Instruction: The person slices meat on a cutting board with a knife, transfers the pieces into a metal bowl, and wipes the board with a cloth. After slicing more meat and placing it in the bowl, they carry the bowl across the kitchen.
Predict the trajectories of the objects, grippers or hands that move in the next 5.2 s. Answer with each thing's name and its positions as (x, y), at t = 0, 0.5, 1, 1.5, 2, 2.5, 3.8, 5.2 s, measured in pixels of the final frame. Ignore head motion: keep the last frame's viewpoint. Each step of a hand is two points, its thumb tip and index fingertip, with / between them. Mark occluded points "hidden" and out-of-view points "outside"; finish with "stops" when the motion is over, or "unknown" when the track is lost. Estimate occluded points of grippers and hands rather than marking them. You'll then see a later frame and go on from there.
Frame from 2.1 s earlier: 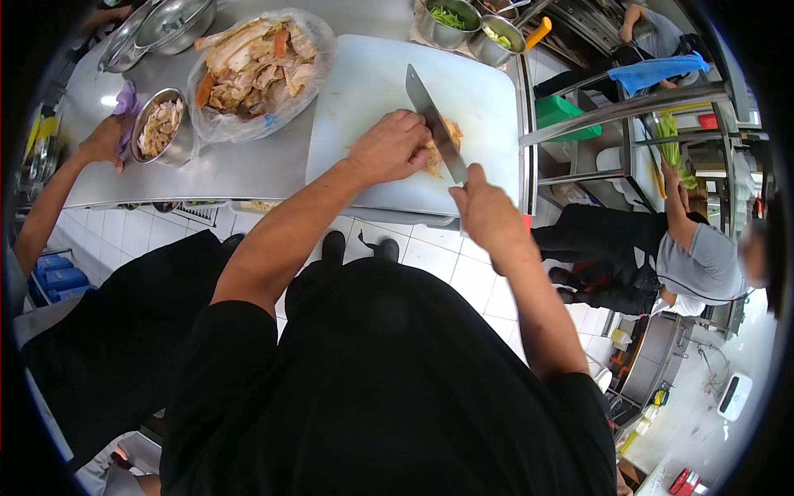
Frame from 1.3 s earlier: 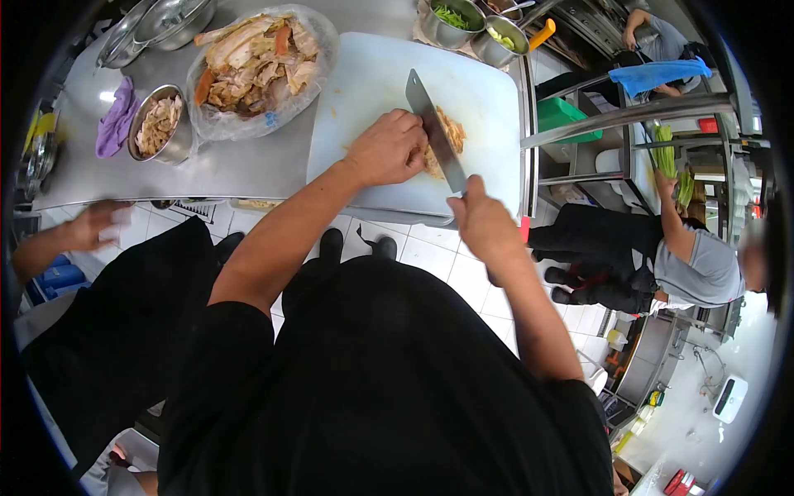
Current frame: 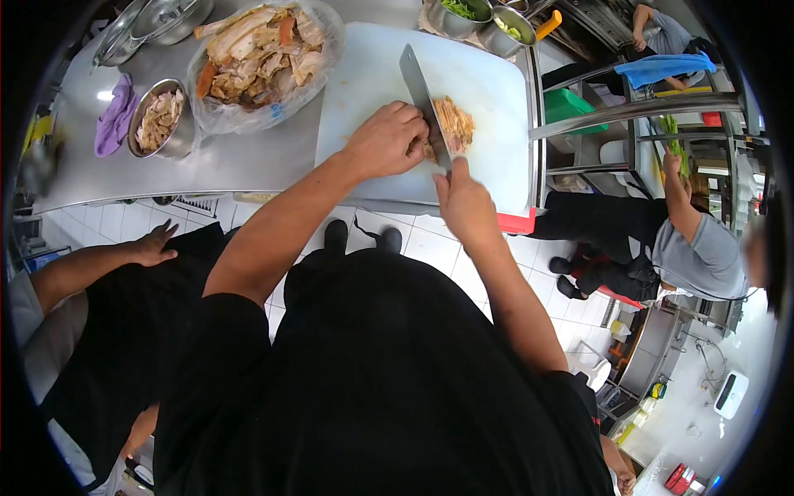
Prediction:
cleaver with wooden handle: (427, 112) (423, 96) (429, 108) (417, 109) (405, 90) (424, 101) (417, 83) (496, 147)
left hand: (415, 145)/(419, 135) (413, 145)/(417, 135) (409, 143)/(413, 132) (397, 136)/(402, 126) (391, 142)/(399, 132) (395, 134)/(405, 122) (394, 119)/(397, 116) (415, 122)/(411, 84)
right hand: (437, 177)/(454, 172) (438, 155)/(457, 150) (443, 166)/(463, 156) (430, 176)/(449, 170) (419, 153)/(439, 144) (436, 161)/(451, 157) (430, 145)/(450, 142) (483, 195)/(501, 172)

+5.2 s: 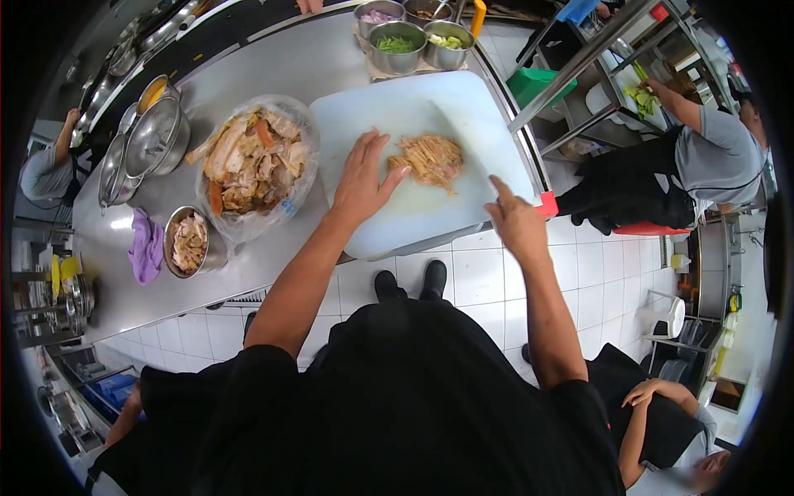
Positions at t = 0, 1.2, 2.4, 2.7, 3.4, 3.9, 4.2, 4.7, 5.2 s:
cleaver with wooden handle: (481, 159) (482, 178) (223, 281) (256, 224) (438, 135) (400, 146) (405, 145) (433, 134) (430, 133)
pile of sliced cooked meat: (429, 160) (435, 177) (227, 226) (191, 239) (192, 236) hidden hidden hidden hidden
left hand: (404, 170)/(386, 138) (465, 205)/(429, 159) (172, 226)/(161, 221) (168, 226)/(175, 226) (181, 238)/(173, 218) (195, 230)/(182, 215) (176, 219)/(173, 210) (175, 219)/(174, 210) (269, 134)/(276, 119)
right hand: (489, 207)/(496, 179) (506, 220)/(510, 188) (244, 304)/(232, 253) (309, 266)/(304, 218) (455, 184)/(463, 162) (432, 200)/(433, 171) (426, 200)/(436, 170) (439, 187)/(444, 177) (438, 190)/(442, 177)

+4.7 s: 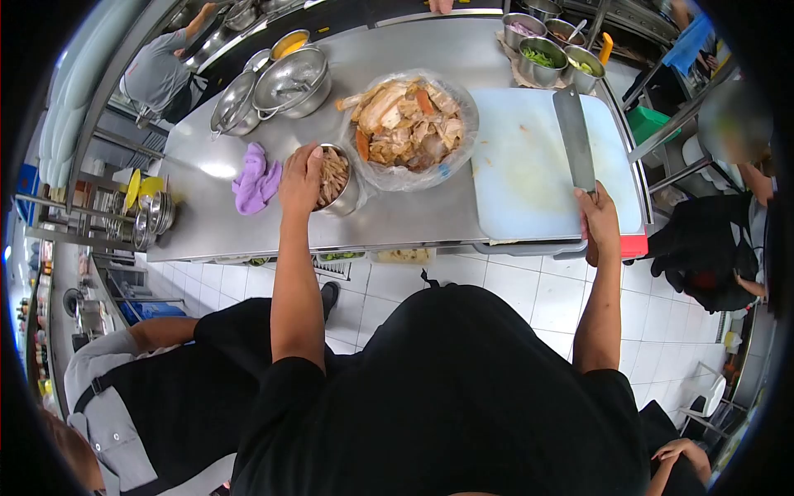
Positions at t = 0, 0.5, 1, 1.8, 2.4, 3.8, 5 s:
cleaver with wooden handle: (576, 144) (574, 142) (581, 147) (599, 177) (612, 201) (592, 173) (574, 174)
chunk of cooked meat: hidden hidden (427, 84) (535, 178) (562, 172) (569, 187) hidden
left hand: (318, 152)/(312, 146) (436, 102)/(442, 91) (431, 80)/(428, 75) (539, 192)/(537, 163) (567, 183)/(558, 166) (563, 193)/(562, 180) (565, 196)/(560, 184)
right hand: (575, 191)/(577, 185) (575, 193)/(577, 185) (578, 196)/(585, 184) (575, 200)/(575, 191) (613, 249)/(613, 234) (619, 217)/(623, 211) (610, 213)/(612, 201)

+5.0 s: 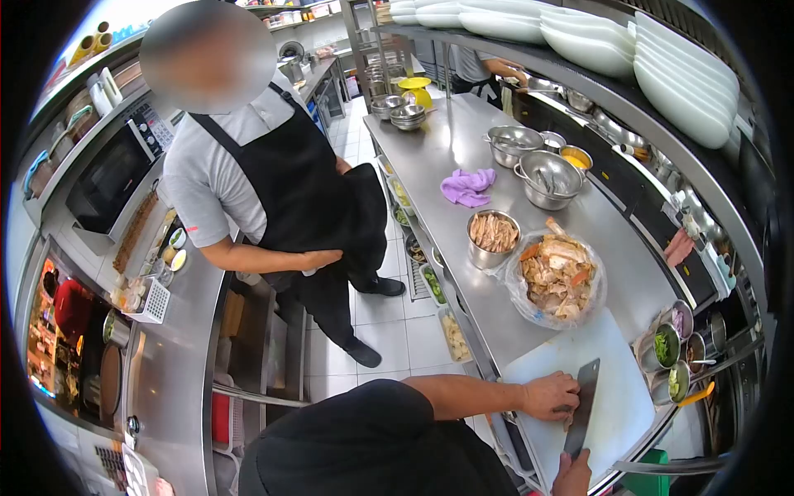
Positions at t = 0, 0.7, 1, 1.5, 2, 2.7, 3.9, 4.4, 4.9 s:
cleaver with wooden handle: (582, 410) (599, 390) (607, 422) (612, 424) (613, 424) (596, 409) (602, 403) (600, 399) (602, 415)
chunk of cooked meat: hidden (564, 406) (565, 412) (574, 416) (575, 423) (574, 428) (578, 424) (575, 422) (573, 420)
left hand: (561, 417)/(568, 408) (550, 400)/(564, 390) (555, 415)/(575, 396) (568, 410)/(582, 405) (569, 422)/(574, 421) (570, 430)/(572, 429) (572, 424)/(574, 421) (572, 418)/(574, 415) (565, 420)/(566, 418)
right hand: (565, 453)/(574, 454) (576, 434)/(583, 437) (583, 459)/(588, 464) (579, 458)/(584, 464) (582, 457)/(586, 463) (569, 450)/(577, 456) (579, 441)/(586, 445) (575, 434)/(584, 437) (575, 451)/(582, 455)

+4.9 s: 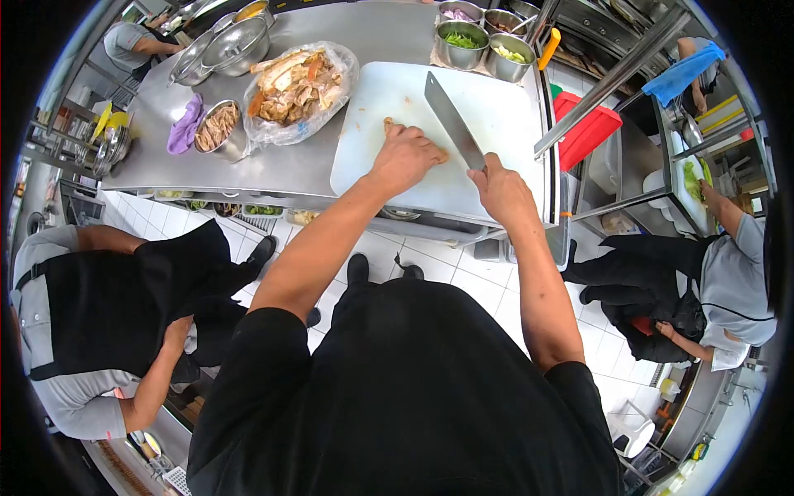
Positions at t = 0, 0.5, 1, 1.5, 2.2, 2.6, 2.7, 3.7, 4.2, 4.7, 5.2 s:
cleaver with wooden handle: (455, 124) (426, 120) (429, 122) (441, 128) (412, 114) (415, 118) (418, 125) (398, 109) (394, 116) (392, 115) (402, 102)
chunk of cooked meat: (440, 156) (440, 158) (424, 150) (408, 143) (424, 153) (422, 151) (421, 152) (414, 148) (412, 147) (427, 138) (408, 139)
left hand: (434, 163)/(434, 161) (436, 164)/(436, 163) (427, 151)/(427, 148) (402, 162)/(404, 141) (418, 157)/(417, 149) (409, 146)/(411, 140) (408, 145)/(412, 139) (404, 138)/(404, 135) (395, 135)/(396, 134) (396, 134)/(395, 134) (390, 136)/(387, 129)
right hand: (473, 173)/(488, 169) (455, 180)/(465, 152) (450, 173)/(464, 149) (460, 174)/(473, 170) (439, 160)/(449, 146) (439, 163)/(453, 152) (441, 172)/(455, 163) (426, 153)/(444, 148) (417, 159)/(435, 155) (416, 165)/(431, 150) (429, 149)/(443, 141)

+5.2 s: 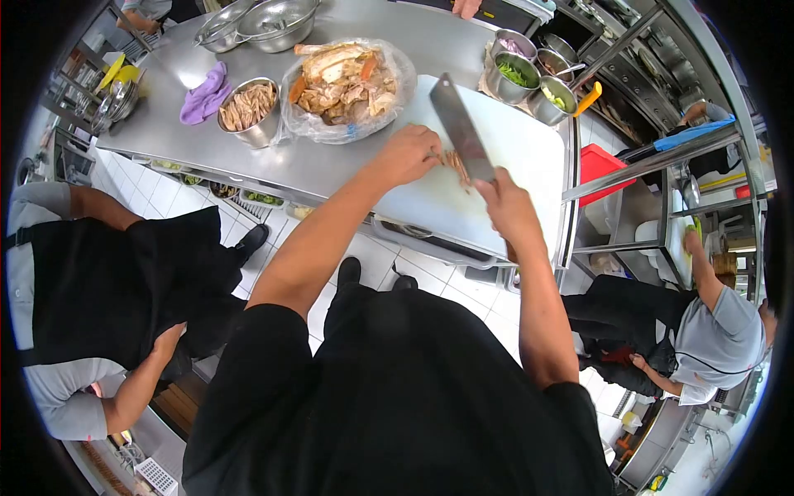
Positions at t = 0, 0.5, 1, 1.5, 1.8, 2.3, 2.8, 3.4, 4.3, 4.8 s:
cleaver with wooden handle: (463, 131) (531, 213) (421, 181) (353, 100) (505, 133) (516, 152) (522, 153) (524, 155) (517, 155) (524, 162)
chunk of cooked meat: (457, 167) (479, 177) (367, 129) (261, 100) hidden hidden hidden hidden hidden hidden
left hand: (440, 161)/(437, 152) (486, 185)/(483, 155) (421, 116)/(409, 94) (258, 86)/(258, 79) (272, 78)/(260, 58) (358, 78)/(368, 70) (364, 85)/(373, 74) (363, 103)/(375, 93) (330, 87)/(313, 67) (254, 285)/(244, 261)
right hand: (481, 185)/(492, 179) (531, 260)/(544, 241) (414, 210)/(437, 175) (375, 155)/(391, 130) (496, 180)/(515, 170) (495, 194)/(511, 199) (498, 194)/(515, 200) (501, 192)/(518, 201) (496, 193)/(506, 187) (502, 203)/(515, 199)

